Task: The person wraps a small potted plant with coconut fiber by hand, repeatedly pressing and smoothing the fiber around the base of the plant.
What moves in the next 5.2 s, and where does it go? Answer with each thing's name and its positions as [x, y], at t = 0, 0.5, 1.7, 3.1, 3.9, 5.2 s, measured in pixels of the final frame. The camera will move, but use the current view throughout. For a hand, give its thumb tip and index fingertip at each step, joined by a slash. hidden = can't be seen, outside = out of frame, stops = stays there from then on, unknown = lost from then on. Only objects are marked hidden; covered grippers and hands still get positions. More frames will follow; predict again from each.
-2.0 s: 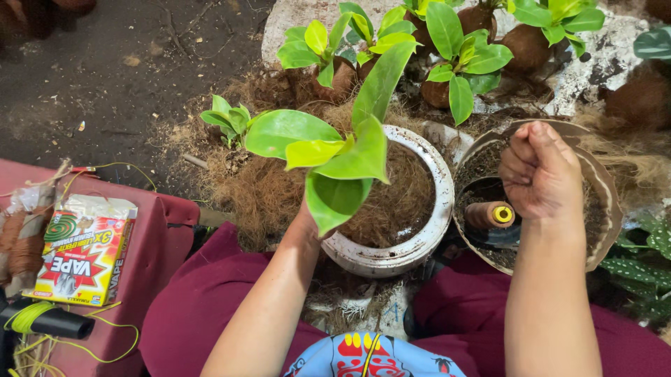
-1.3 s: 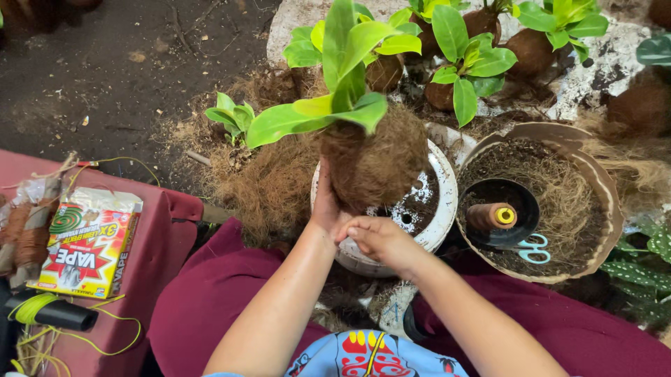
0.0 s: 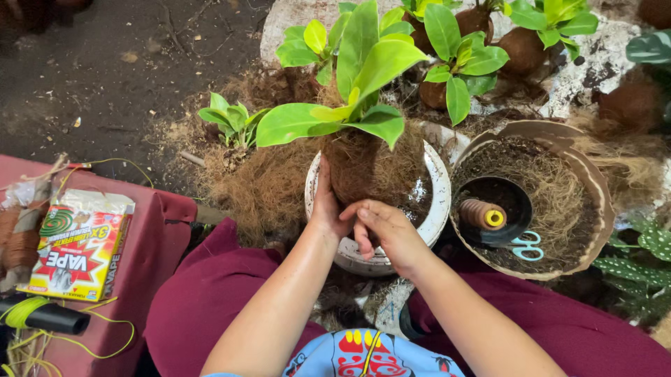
leafy plant with coconut-fiber root ball: [367, 157] [359, 142] [367, 162] [349, 142] [357, 144] [355, 147]
brown thread spool with yellow core: [482, 215] [482, 215] [482, 215] [477, 215] [479, 216] [467, 206]
left hand: [320, 160]/[353, 154] [307, 152]/[352, 141] [321, 162]/[346, 153] [298, 146]/[335, 131] [302, 150]/[338, 136] [300, 151]/[340, 139]
right hand: [360, 210]/[345, 220] [370, 205]/[354, 212] [405, 177]/[413, 168] [477, 222]/[502, 203] [489, 229]/[495, 207] [552, 228]/[530, 242]

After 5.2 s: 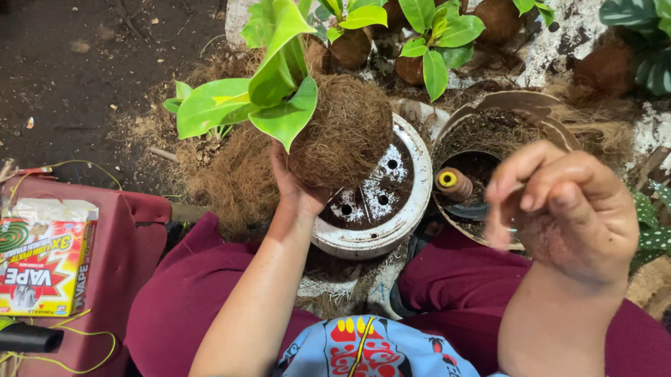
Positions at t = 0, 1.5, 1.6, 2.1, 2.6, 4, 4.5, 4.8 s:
leafy plant with coconut-fiber root ball: [330, 130] [312, 131] [315, 134] [338, 134] [355, 162] [365, 162] [343, 132] [345, 147]
left hand: [272, 138]/[314, 122] [255, 145]/[293, 123] [262, 145]/[297, 124] [290, 145]/[325, 136] [300, 149]/[337, 141] [316, 146]/[333, 133] [293, 142]/[324, 133] [289, 143]/[324, 129]
right hand: [534, 203]/[512, 219] [352, 255]/[349, 257] [335, 267]/[335, 265] [335, 224]/[335, 234] [429, 116]/[434, 132] [434, 111]/[428, 114] [322, 214]/[321, 230] [372, 168]/[371, 158]

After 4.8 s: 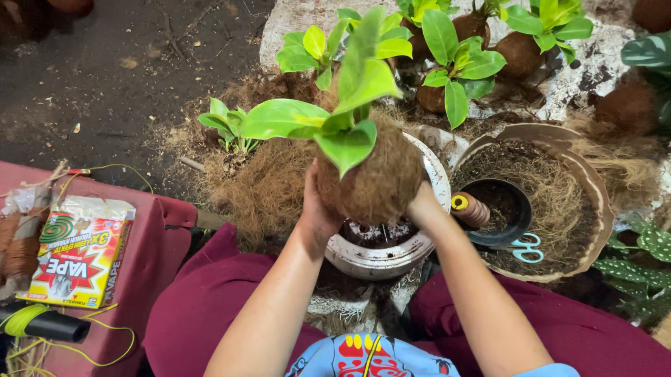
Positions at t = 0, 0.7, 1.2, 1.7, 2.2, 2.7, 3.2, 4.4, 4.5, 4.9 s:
leafy plant with coconut-fiber root ball: [367, 168] [386, 192] [350, 149] [363, 172] [370, 192] [376, 176] [368, 157] [390, 187] [393, 190] [372, 169]
left hand: [315, 161]/[348, 150] [343, 171]/[373, 175] [304, 153]/[337, 143] [305, 155]/[351, 154] [325, 159]/[358, 162] [347, 176]/[349, 158] [328, 162]/[354, 157] [341, 166]/[372, 170] [341, 166]/[372, 169] [342, 160]/[363, 159]
right hand: [391, 189]/[390, 179] [433, 150]/[433, 154] [350, 222]/[354, 239] [400, 184]/[399, 175] [433, 167]/[432, 169] [383, 205]/[381, 204] [357, 224]/[361, 230] [432, 160]/[431, 151] [433, 159]/[433, 150] [414, 174]/[418, 179]

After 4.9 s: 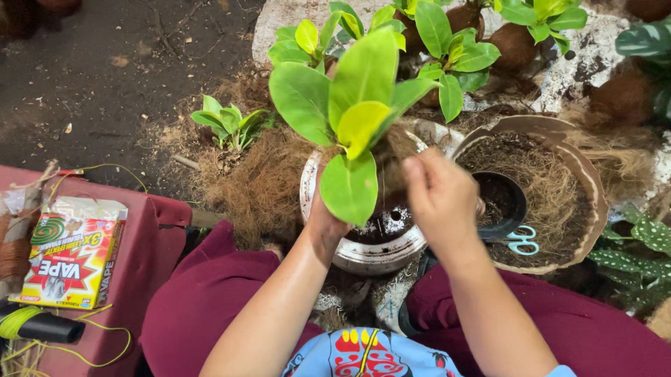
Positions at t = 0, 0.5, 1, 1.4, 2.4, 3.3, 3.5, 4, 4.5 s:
leafy plant with coconut-fiber root ball: [367, 162] [353, 153] [374, 177] [383, 180] [373, 167] [374, 183] [372, 181] [374, 175] [365, 145]
brown thread spool with yellow core: [479, 207] [479, 207] [479, 207] [479, 207] [479, 207] [479, 207] [479, 207] [479, 207] [463, 201]
left hand: [336, 154]/[358, 152] [313, 158]/[337, 149] [324, 161]/[347, 150] [337, 165]/[365, 173] [331, 152]/[344, 148] [336, 163]/[349, 159] [336, 162]/[352, 158] [328, 162]/[350, 153] [313, 153]/[347, 150]
right hand: [408, 166]/[412, 172] [356, 211]/[353, 209] [433, 144]/[430, 150] [434, 137]/[433, 141] [408, 165]/[402, 161] [440, 166]/[443, 170] [442, 152]/[438, 157] [454, 165]/[450, 157] [458, 215]/[461, 190]

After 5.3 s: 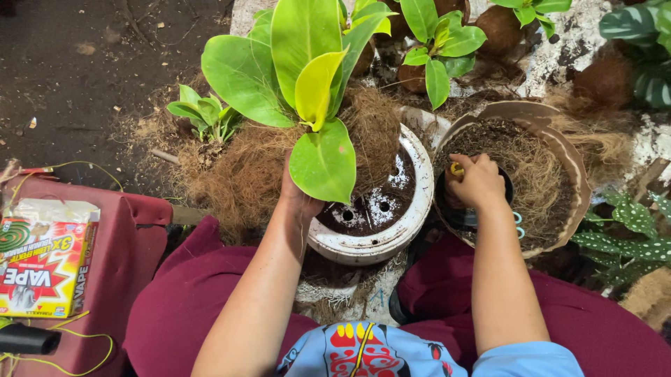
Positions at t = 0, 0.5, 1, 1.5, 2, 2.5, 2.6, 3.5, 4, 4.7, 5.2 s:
leafy plant with coconut-fiber root ball: [348, 134] [339, 130] [307, 118] [323, 125] [323, 126] [332, 125] [331, 126] [334, 126] [329, 126] [318, 124] [319, 130]
brown thread spool with yellow core: [456, 180] [457, 183] [460, 186] [460, 186] [460, 186] [462, 184] [468, 182] [462, 200] stops
left hand: [297, 143]/[328, 140] [290, 142]/[318, 136] [267, 135]/[289, 121] [280, 135]/[299, 126] [272, 136]/[301, 128] [281, 137]/[306, 127] [284, 136]/[307, 127] [285, 139]/[308, 130] [283, 137]/[303, 129] [271, 139]/[291, 128] [281, 159]/[286, 138]
right hand: [453, 185]/[453, 159] [470, 147]/[465, 155] [484, 155]/[479, 158] [544, 121]/[550, 127] [520, 174]/[524, 162] [449, 186]/[474, 175] [460, 182]/[489, 169] [464, 202]/[481, 186] [536, 140]/[543, 152] [422, 189]/[422, 141] [399, 169]/[412, 174]

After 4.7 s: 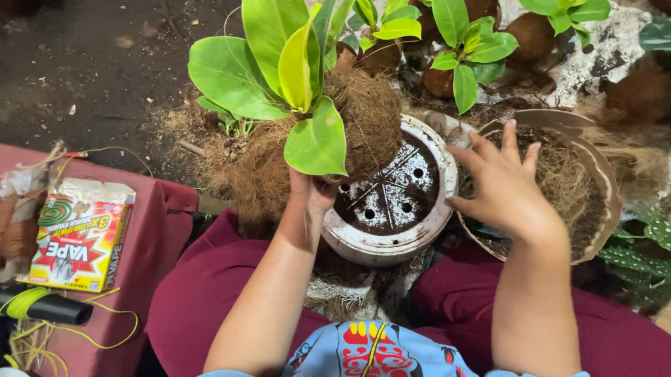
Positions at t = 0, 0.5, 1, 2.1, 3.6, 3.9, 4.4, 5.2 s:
leafy plant with coconut-fiber root ball: [346, 121] [347, 127] [353, 130] [319, 118] [356, 137] [373, 161] [415, 181] [404, 170]
left hand: [300, 134]/[319, 125] [308, 154]/[314, 133] [307, 140]/[325, 134] [264, 140]/[308, 120] [307, 141]/[332, 133] [334, 153]/[350, 142] [372, 167]/[401, 171] [370, 175]/[347, 172]
right hand: [448, 191]/[452, 143] [426, 169]/[438, 175] [427, 176]/[453, 190] [347, 225]/[354, 230] [344, 209]/[349, 225] [398, 160]/[396, 150] [464, 132]/[455, 127] [393, 254]/[396, 268]

